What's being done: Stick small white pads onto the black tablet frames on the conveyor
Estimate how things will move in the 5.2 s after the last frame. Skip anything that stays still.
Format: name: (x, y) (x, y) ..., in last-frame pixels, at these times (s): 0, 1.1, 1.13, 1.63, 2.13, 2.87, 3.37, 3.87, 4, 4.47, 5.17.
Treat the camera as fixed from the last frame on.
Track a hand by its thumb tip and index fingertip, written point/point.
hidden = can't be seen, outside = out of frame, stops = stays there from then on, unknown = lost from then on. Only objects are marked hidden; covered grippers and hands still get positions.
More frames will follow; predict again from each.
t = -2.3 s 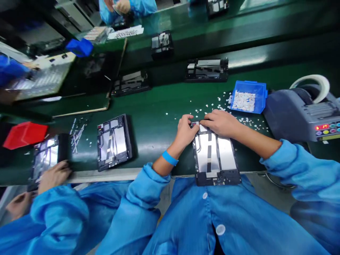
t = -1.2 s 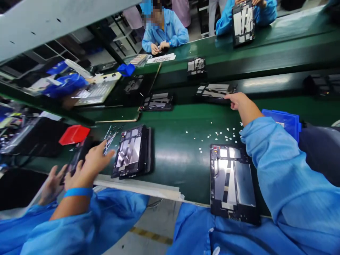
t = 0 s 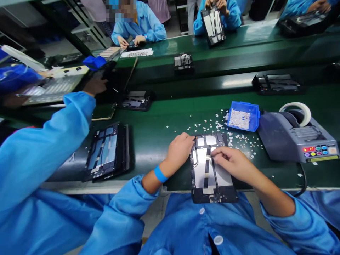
left hand: (192, 141)/(194, 140) (194, 145)/(194, 145) (194, 145)/(194, 146) (193, 144)/(192, 145) (192, 147)/(193, 147) (193, 146)/(193, 146) (192, 148)/(194, 148) (194, 149)/(194, 149) (191, 145)/(191, 146) (185, 148)/(188, 147) (191, 143)/(190, 141)
right hand: (215, 158)/(211, 157) (197, 143)/(195, 144) (197, 143)/(195, 144) (230, 125)/(229, 127) (197, 145)/(196, 147) (206, 140)/(205, 142) (198, 146)/(199, 150) (228, 129)/(229, 130) (241, 123)/(242, 127) (200, 139)/(197, 141) (200, 144)/(196, 145)

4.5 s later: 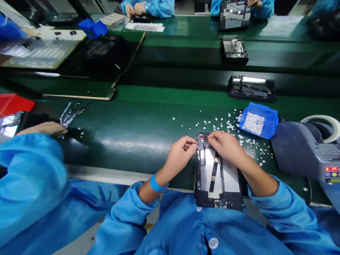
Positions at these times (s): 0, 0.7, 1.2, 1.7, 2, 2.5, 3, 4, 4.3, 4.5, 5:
left hand: (195, 147)/(197, 146) (201, 142)/(201, 140) (202, 146)/(205, 146) (200, 145)/(201, 143) (191, 141)/(194, 140) (195, 142)/(201, 138) (199, 143)/(198, 147) (196, 143)/(200, 138) (196, 144)/(198, 144) (196, 141)/(200, 137) (198, 141)/(203, 136)
right hand: (211, 139)/(207, 141) (210, 145)/(206, 145) (212, 145)/(210, 148) (255, 130)/(255, 133) (215, 137)/(214, 141) (209, 138)/(209, 143) (211, 138)/(207, 138) (213, 144)/(201, 139) (211, 142)/(200, 138) (235, 149)/(223, 140) outside/(337, 183)

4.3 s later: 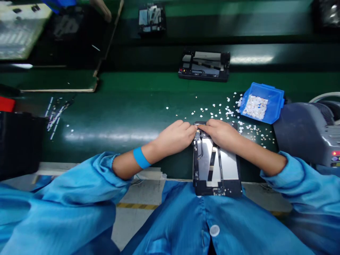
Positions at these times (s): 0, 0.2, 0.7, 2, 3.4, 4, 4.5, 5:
black tablet frame with silver panels: (216, 159) (216, 159) (216, 159) (216, 159) (216, 159) (216, 159) (216, 159) (177, 149)
left hand: (191, 134)/(194, 134) (191, 131)/(196, 127) (193, 132)/(199, 125) (194, 139)/(196, 140) (198, 126)/(199, 128) (198, 126)/(195, 121) (198, 127)/(194, 115) (157, 142)/(153, 122)
right hand: (208, 132)/(196, 128) (233, 139)/(220, 129) outside/(337, 167) (211, 128)/(203, 124) (213, 129)/(203, 126) (213, 129)/(204, 125) (229, 127)/(220, 121) (202, 153)/(198, 134)

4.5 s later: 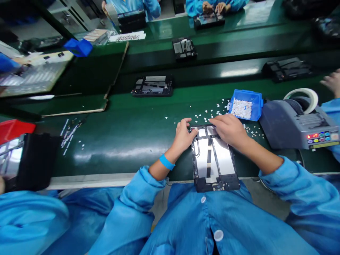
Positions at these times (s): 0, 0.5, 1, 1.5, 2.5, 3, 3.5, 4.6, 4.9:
black tablet frame with silver panels: (214, 159) (175, 150) (102, 149) stops
black tablet frame with silver panels: (152, 86) (152, 86) (153, 93) (154, 104) (212, 160) stops
left hand: (194, 131)/(189, 121) (158, 145)/(154, 130) (88, 139)/(74, 131) (151, 108)/(150, 109) (188, 135)/(192, 131) (191, 133)/(194, 135) (191, 136)/(194, 134) (193, 138)/(196, 137) (191, 135)/(192, 136)
right hand: (219, 127)/(211, 123) (196, 149)/(192, 134) unknown

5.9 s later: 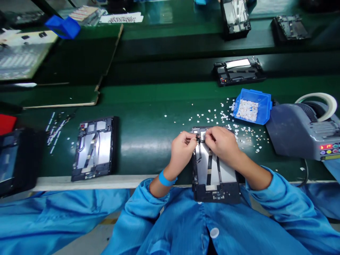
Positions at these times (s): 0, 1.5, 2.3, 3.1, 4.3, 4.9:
left hand: (194, 139)/(196, 139) (186, 139)/(192, 133) (184, 138)/(196, 133) (194, 136)/(199, 130) (186, 139)/(187, 141) (194, 141)/(196, 143)
right hand: (207, 135)/(205, 138) (202, 131)/(203, 137) (204, 139)/(197, 137) outside/(332, 165) (212, 136)/(205, 134) (208, 133)/(200, 130)

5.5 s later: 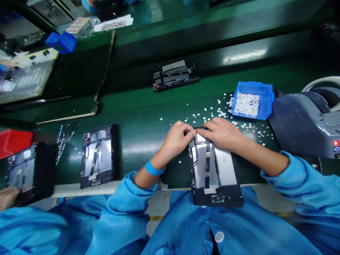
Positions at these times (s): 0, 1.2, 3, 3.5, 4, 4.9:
black tablet frame with silver panels: (176, 74) (176, 74) hidden (209, 165) (212, 168) (212, 172)
left hand: (193, 132)/(194, 135) (192, 132)/(191, 129) (114, 130)/(121, 126) (190, 162)/(196, 150) (192, 168)/(194, 142) (189, 136)/(192, 137)

